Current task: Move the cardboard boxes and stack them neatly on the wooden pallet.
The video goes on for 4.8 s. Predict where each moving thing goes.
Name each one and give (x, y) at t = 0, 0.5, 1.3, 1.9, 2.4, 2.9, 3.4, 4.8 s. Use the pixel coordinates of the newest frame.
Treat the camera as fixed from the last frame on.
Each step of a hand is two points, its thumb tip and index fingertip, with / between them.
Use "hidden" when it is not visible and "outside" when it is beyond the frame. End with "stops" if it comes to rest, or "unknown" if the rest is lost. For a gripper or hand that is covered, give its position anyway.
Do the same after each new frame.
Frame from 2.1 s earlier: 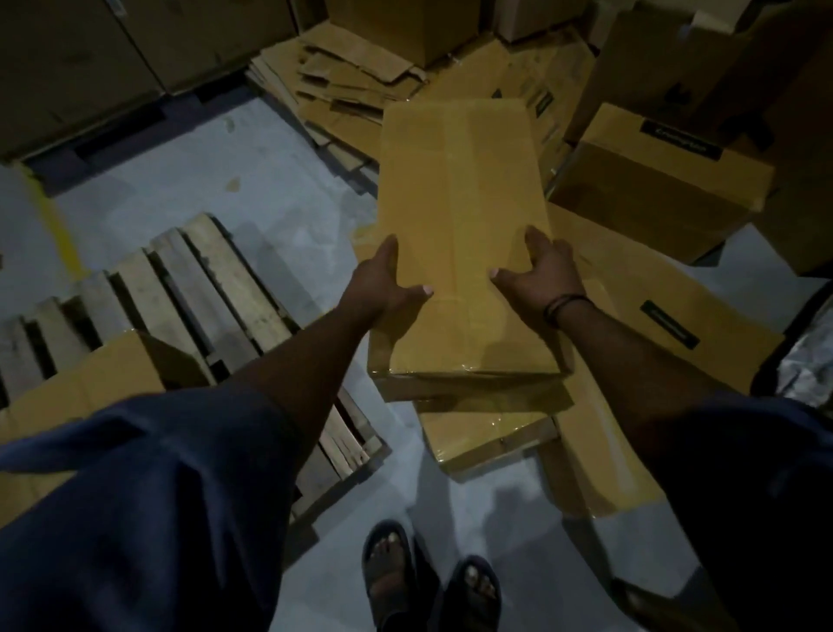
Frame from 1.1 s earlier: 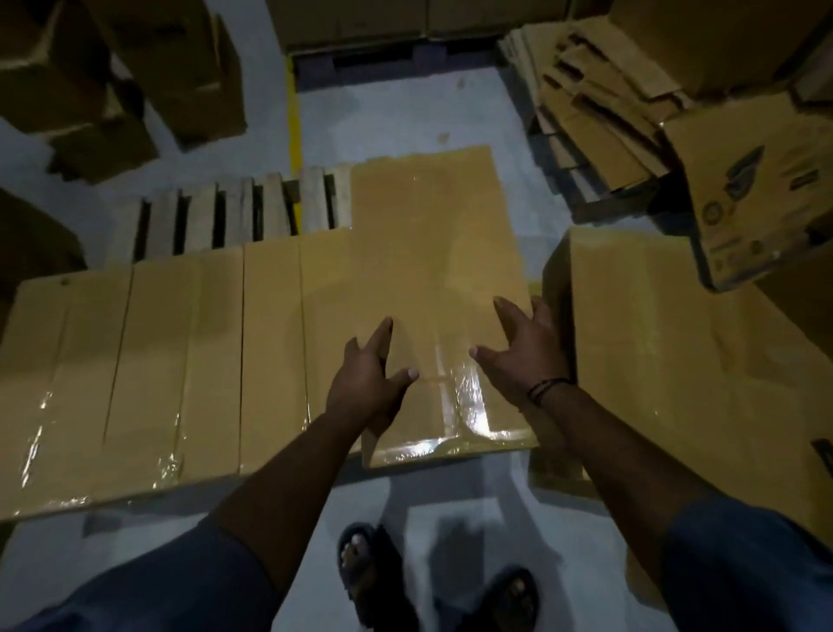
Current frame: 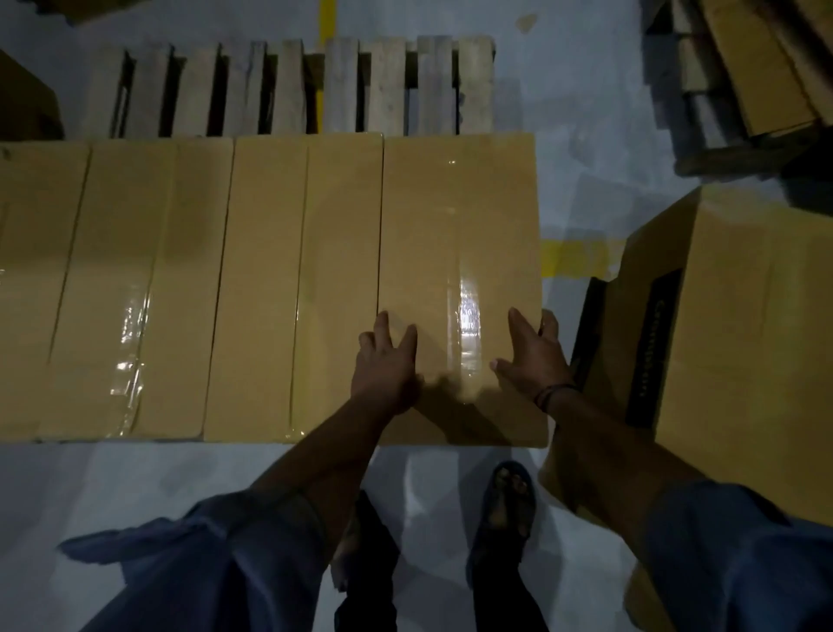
taped brown cardboard box: (461, 284) (460, 284) (460, 278) (460, 278) (469, 269) stops
left hand: (419, 377)/(411, 323) (407, 433)/(412, 346) (400, 426)/(405, 368) (399, 427)/(408, 364) (490, 394)/(471, 319) (682, 398)/(605, 255) (559, 240)/(500, 104) (511, 12)/(417, 14)
right hand: (494, 360)/(515, 308) (480, 405)/(495, 342) (475, 445)/(477, 374) (475, 430)/(480, 374) (526, 389)/(535, 326) (718, 358)/(708, 260) (645, 193)/(658, 113) outside

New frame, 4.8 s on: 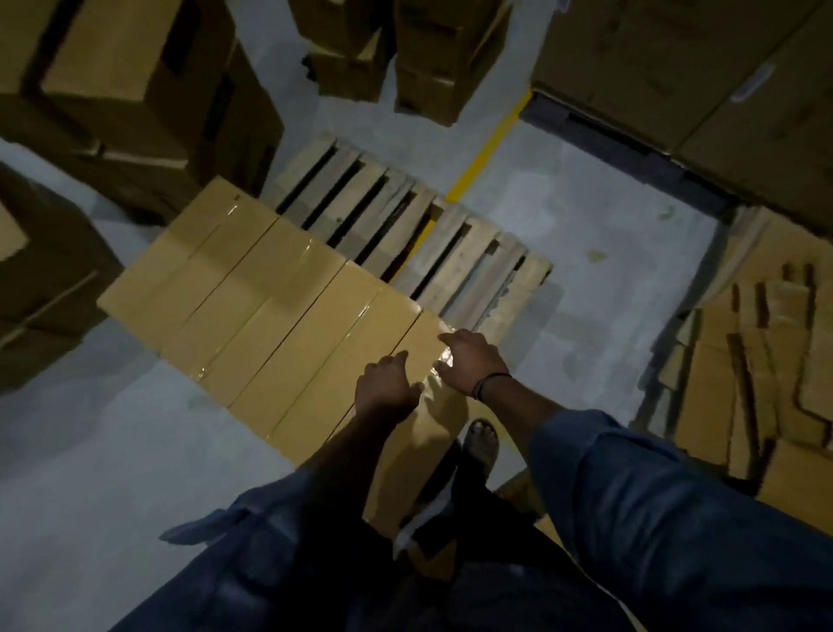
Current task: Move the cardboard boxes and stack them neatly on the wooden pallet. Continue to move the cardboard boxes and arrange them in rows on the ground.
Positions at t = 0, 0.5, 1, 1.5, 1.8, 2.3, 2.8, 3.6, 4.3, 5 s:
left hand: (424, 382)/(402, 350) (429, 365)/(398, 339) (446, 352)/(411, 333) (512, 286)/(471, 278) (503, 272)/(464, 267) (542, 145)/(502, 140) (567, 0)/outside outside outside outside
right hand: (436, 364)/(442, 336) (444, 343)/(444, 314) (442, 322)/(436, 295) (506, 273)/(489, 254) (505, 251)/(488, 229) (548, 127)/(534, 110) (564, 3)/outside outside outside outside

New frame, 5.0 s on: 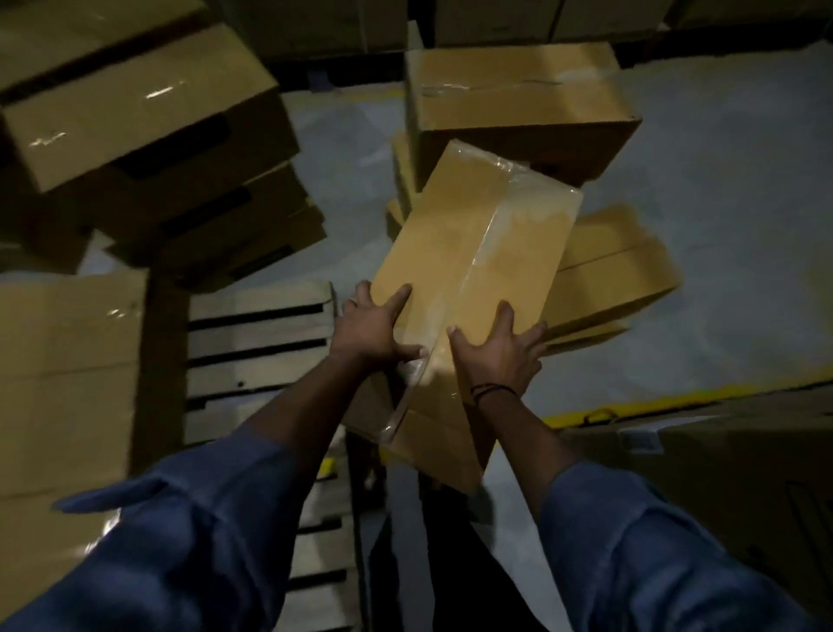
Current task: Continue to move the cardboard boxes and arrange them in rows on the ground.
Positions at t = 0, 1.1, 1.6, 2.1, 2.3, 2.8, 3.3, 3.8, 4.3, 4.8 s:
brown cardboard box with pale tape patches: (462, 300) (240, 620) outside outside outside outside outside outside stops
left hand: (429, 351)/(404, 282) outside outside outside outside outside outside outside stops
right hand: (452, 332)/(502, 311) outside/(223, 616) outside outside outside outside outside outside outside outside

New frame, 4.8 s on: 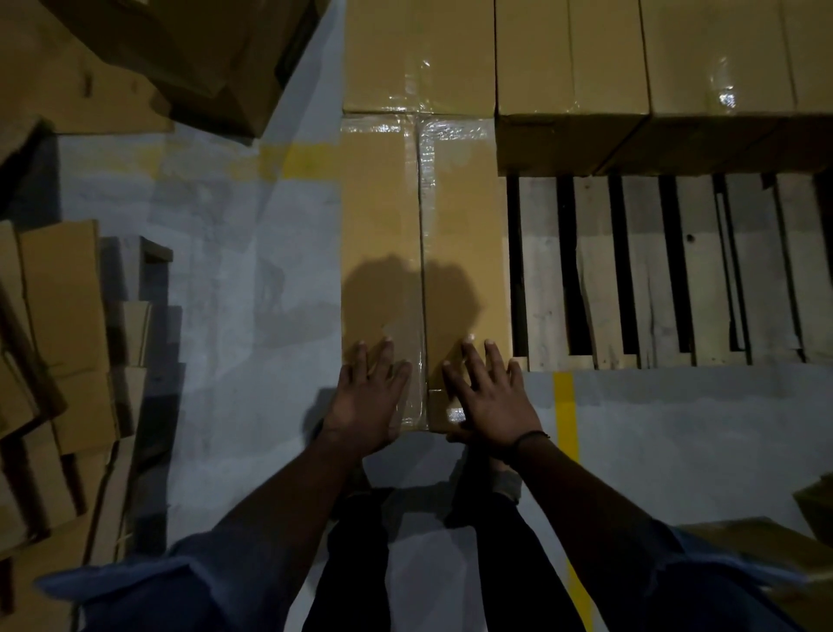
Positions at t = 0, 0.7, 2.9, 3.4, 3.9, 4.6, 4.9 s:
brown cardboard box with pale tape patches: (423, 268) (425, 260) hidden hidden hidden (720, 235) (720, 235)
left hand: (398, 426)/(405, 356) (414, 415)/(410, 345) outside unknown
right hand: (448, 435)/(449, 359) (442, 403)/(453, 344) outside unknown

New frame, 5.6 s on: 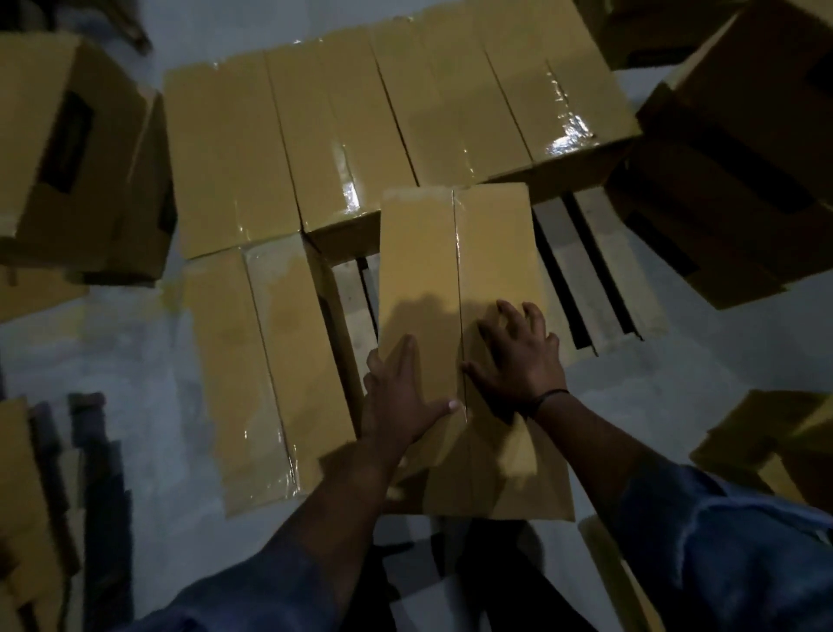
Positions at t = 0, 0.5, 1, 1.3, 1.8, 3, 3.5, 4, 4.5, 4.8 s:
brown cardboard box with centre seam: (463, 339) (417, 359) (407, 355) (405, 354) (403, 355) (395, 333) stops
left hand: (460, 402)/(406, 335) (426, 417)/(368, 368) (418, 411)/(372, 364) (421, 411)/(379, 363) (432, 481)/(409, 414) (417, 466)/(399, 405) (383, 486)/(377, 407) (358, 454)/(378, 406) (358, 469)/(376, 406) (355, 464)/(375, 402)
right hand: (466, 364)/(482, 322) (434, 391)/(434, 350) (428, 388)/(423, 351) (426, 386)/(419, 348) (443, 457)/(428, 402) (444, 451)/(425, 393) (445, 461)/(430, 387) (446, 464)/(425, 391) (446, 459)/(421, 389) (444, 453)/(419, 385)

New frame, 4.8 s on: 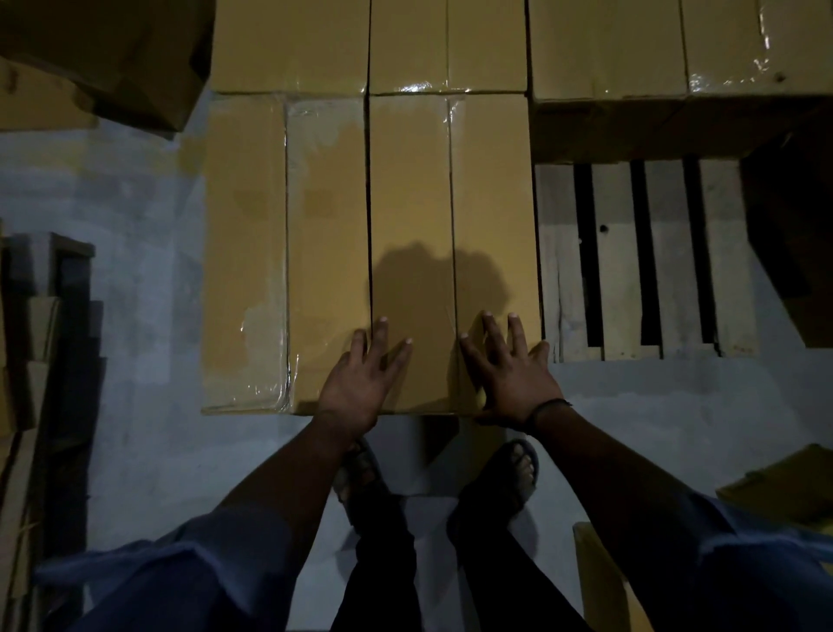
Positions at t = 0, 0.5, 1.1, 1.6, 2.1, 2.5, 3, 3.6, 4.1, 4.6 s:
brown cardboard box with centre seam: (453, 254) (467, 214) stops
left hand: (366, 401)/(409, 336) (416, 390)/(420, 302) (564, 388)/(572, 287) outside unknown
right hand: (473, 418)/(467, 332) (465, 374)/(481, 304) (639, 390)/(708, 326) outside unknown

